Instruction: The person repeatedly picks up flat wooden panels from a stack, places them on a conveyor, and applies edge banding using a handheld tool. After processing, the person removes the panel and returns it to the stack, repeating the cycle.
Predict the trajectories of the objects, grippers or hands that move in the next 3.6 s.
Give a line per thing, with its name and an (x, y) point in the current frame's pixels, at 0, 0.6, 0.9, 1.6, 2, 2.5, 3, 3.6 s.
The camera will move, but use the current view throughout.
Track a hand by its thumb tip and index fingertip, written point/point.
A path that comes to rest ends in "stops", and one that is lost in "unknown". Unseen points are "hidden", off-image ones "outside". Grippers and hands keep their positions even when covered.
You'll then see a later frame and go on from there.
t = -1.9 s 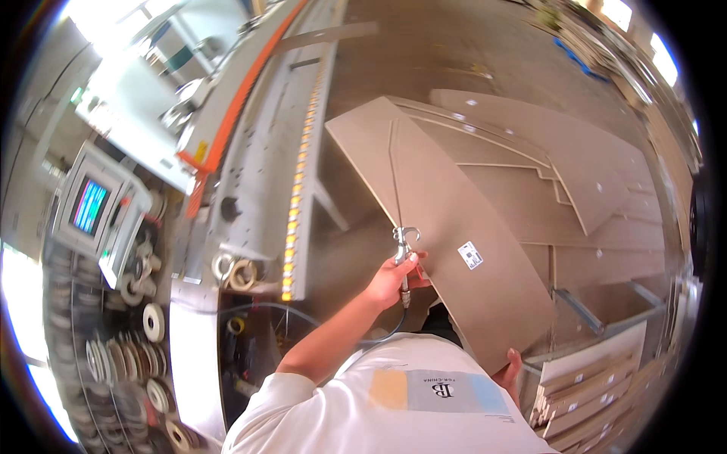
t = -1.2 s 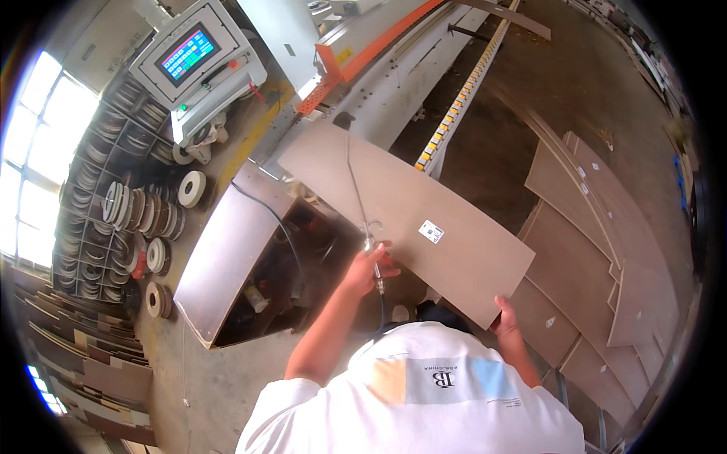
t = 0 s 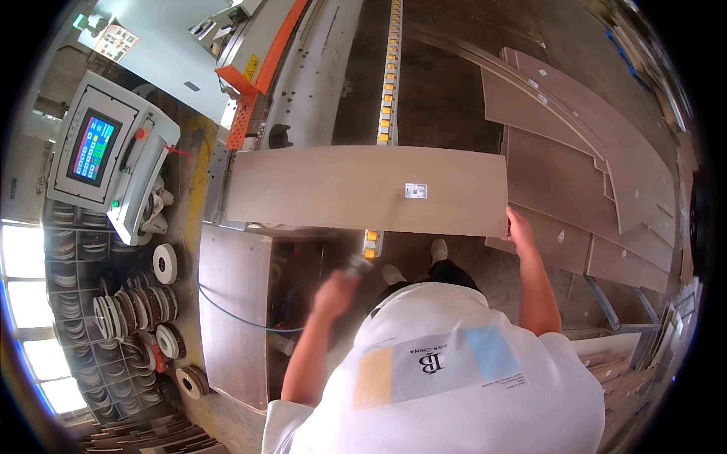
long brown wooden panel: (369, 188) (369, 186) (370, 187) (370, 188) (369, 189) (359, 197) (361, 174) (379, 119)
metal air blow gun with hose: (357, 266) (297, 303) (369, 314) (281, 271) (381, 301) (300, 236) (306, 199) (300, 150)
left hand: (355, 277)/(342, 282) (300, 310)/(293, 313) (364, 324)/(351, 317) (286, 274)/(292, 286) (374, 312)/(366, 302) (316, 241)/(311, 231) (321, 201)/(316, 194) (308, 157)/(298, 155)
right hand: (510, 207)/(503, 212) (509, 209)/(501, 214) (509, 206)/(503, 215) (508, 204)/(508, 208) (506, 213)/(499, 221) (485, 226)/(485, 233) (480, 200)/(488, 203) (482, 131)/(485, 138)

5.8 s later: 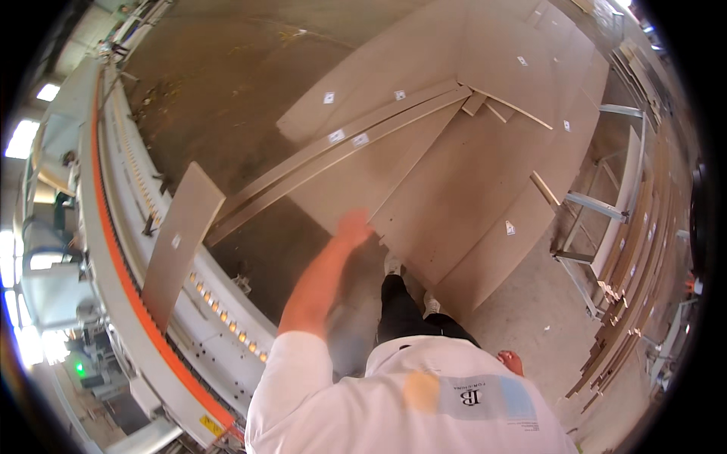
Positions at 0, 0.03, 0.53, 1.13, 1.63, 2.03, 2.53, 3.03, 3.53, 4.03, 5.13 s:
pair of narrow wooden strips: (346, 138) (346, 138) (358, 142) (384, 192) (376, 200) (383, 197) (398, 196) (466, 272) (550, 357) (596, 368) (643, 317)
left hand: (372, 228)/(367, 213) (370, 214)/(364, 200) (350, 159)/(342, 130) (372, 204)/(384, 178) (397, 238)/(389, 238) (405, 234)/(406, 238) (399, 222)/(403, 222) (448, 264)/(453, 266) (537, 314)/(540, 317) (596, 333)/(591, 342) (627, 305)/(621, 308)
right hand: (499, 354)/(499, 352) (498, 357)/(499, 354) (479, 342)/(481, 340) (460, 267)/(471, 255) (448, 282)/(462, 264) (434, 310)/(448, 301) (434, 328)/(444, 317) (470, 370)/(480, 358) (486, 426)/(500, 419) (498, 440)/(508, 440) (579, 391)/(580, 394)

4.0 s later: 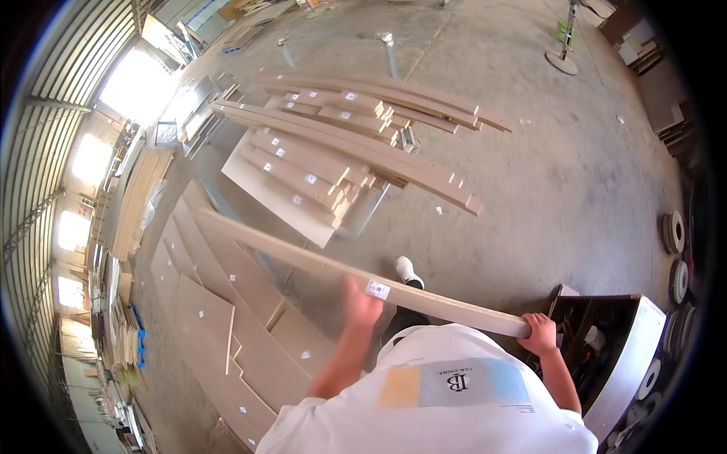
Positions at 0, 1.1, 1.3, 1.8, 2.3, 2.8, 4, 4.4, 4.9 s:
pair of narrow wooden strips: (369, 286) (339, 145) (322, 129) (312, 146) (301, 152) (301, 152) hidden hidden hidden
left hand: (348, 278)/(368, 266) (351, 163)/(360, 165) (391, 186)/(396, 192) (386, 193)/(387, 195) (390, 269)/(393, 269) (423, 371)/(424, 368) (369, 382)/(371, 379) (349, 366)/(355, 363) (350, 364)/(357, 362)
right hand: (520, 337)/(525, 318) (454, 217)/(462, 203) (430, 207)/(437, 190) (447, 221)/(453, 205) (453, 244)/(453, 244) (433, 263)/(436, 263) (259, 309)/(262, 305) (238, 306)/(246, 302) (215, 302)/(219, 301)

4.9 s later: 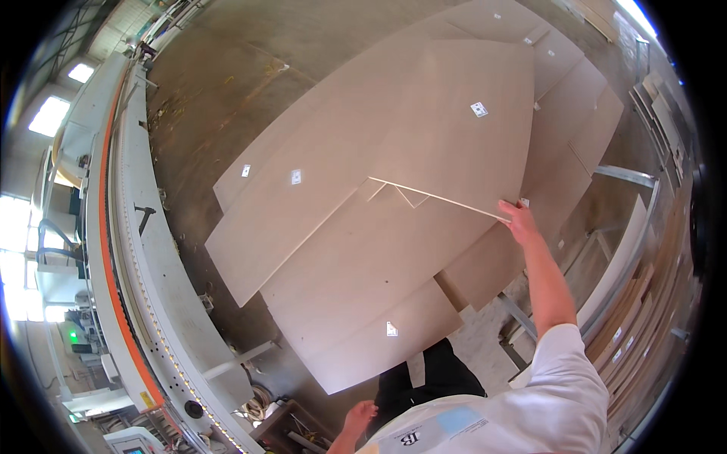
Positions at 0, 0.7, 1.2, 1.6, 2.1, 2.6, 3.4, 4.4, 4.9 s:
wide brown wooden panel: (457, 119) (457, 118) (420, 240) (360, 325) (286, 396) (255, 417) (258, 413) (253, 411) (241, 425)
left hand: (373, 408)/(373, 404) (405, 291)/(409, 281) (387, 266)/(382, 271) (366, 373)/(364, 366) (319, 453)/(317, 442) outside/(291, 453) outside outside outside
right hand: (504, 199)/(502, 195) (546, 255)/(549, 236) (513, 341)/(525, 314) (507, 331)/(496, 332) (391, 386)/(394, 379) (305, 405)/(313, 402) (291, 438)/(296, 435) (305, 446)/(314, 435) (299, 453)/(306, 450)

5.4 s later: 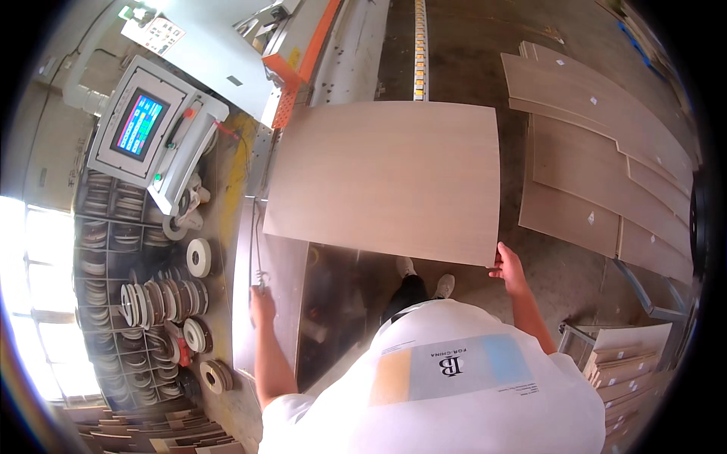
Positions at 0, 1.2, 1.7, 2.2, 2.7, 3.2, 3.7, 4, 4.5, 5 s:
metal air blow gun with hose: (260, 281) (327, 331) (212, 317) (339, 333) (306, 254) (365, 308) (324, 247) (327, 233) (327, 187) (406, 251)
wide brown wooden panel: (386, 179) (384, 186) (386, 182) (385, 185) (375, 180) (383, 180) (368, 177) (365, 166) (380, 120) outside
left hand: (269, 288)/(261, 289) (320, 341)/(310, 334) (219, 324)/(211, 322) (338, 340)/(327, 338) (314, 260)/(318, 270) (363, 314)/(360, 308) (340, 250)/(335, 243) (342, 236)/(337, 227) (344, 192)/(344, 191) (407, 263)/(395, 259)
right hand: (501, 243)/(490, 250) (497, 235)/(491, 242) (499, 235)/(496, 242) (501, 228)/(495, 236) (502, 223)/(493, 232) (492, 236)/(484, 251) (465, 238)/(472, 240) (466, 222)/(473, 226) (471, 174)/(479, 180) (538, 247)/(533, 245)

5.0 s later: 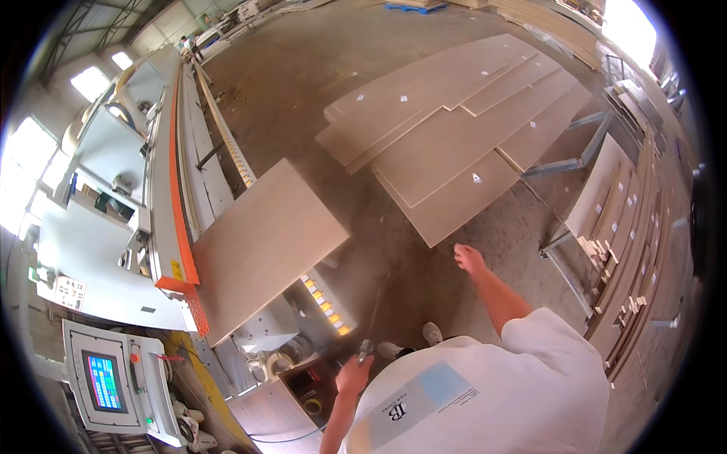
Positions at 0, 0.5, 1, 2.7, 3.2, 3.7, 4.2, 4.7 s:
metal air blow gun with hose: (365, 350) (402, 312) (368, 305) hidden hidden hidden hidden hidden
long narrow wooden strip: (398, 136) (398, 136) (398, 136) (398, 136) (398, 136) (398, 136) (426, 127) (440, 111)
narrow wooden strip: (491, 79) (491, 79) (491, 79) (491, 79) (491, 79) (491, 79) (483, 105) (488, 109)
left hand: (372, 358)/(364, 361) (407, 321)/(396, 324) (379, 318)/(373, 318) (196, 351)/(193, 356) (347, 225)/(348, 223) (349, 193)/(349, 200) (345, 186)/(344, 190) (368, 176)/(369, 181)
right hand: (456, 248)/(453, 250) (487, 323)/(486, 328) (488, 295)/(488, 304) (463, 297)/(464, 300) (463, 234)/(464, 241) (448, 192)/(449, 200) (457, 114)/(460, 122) (459, 154)/(461, 161)

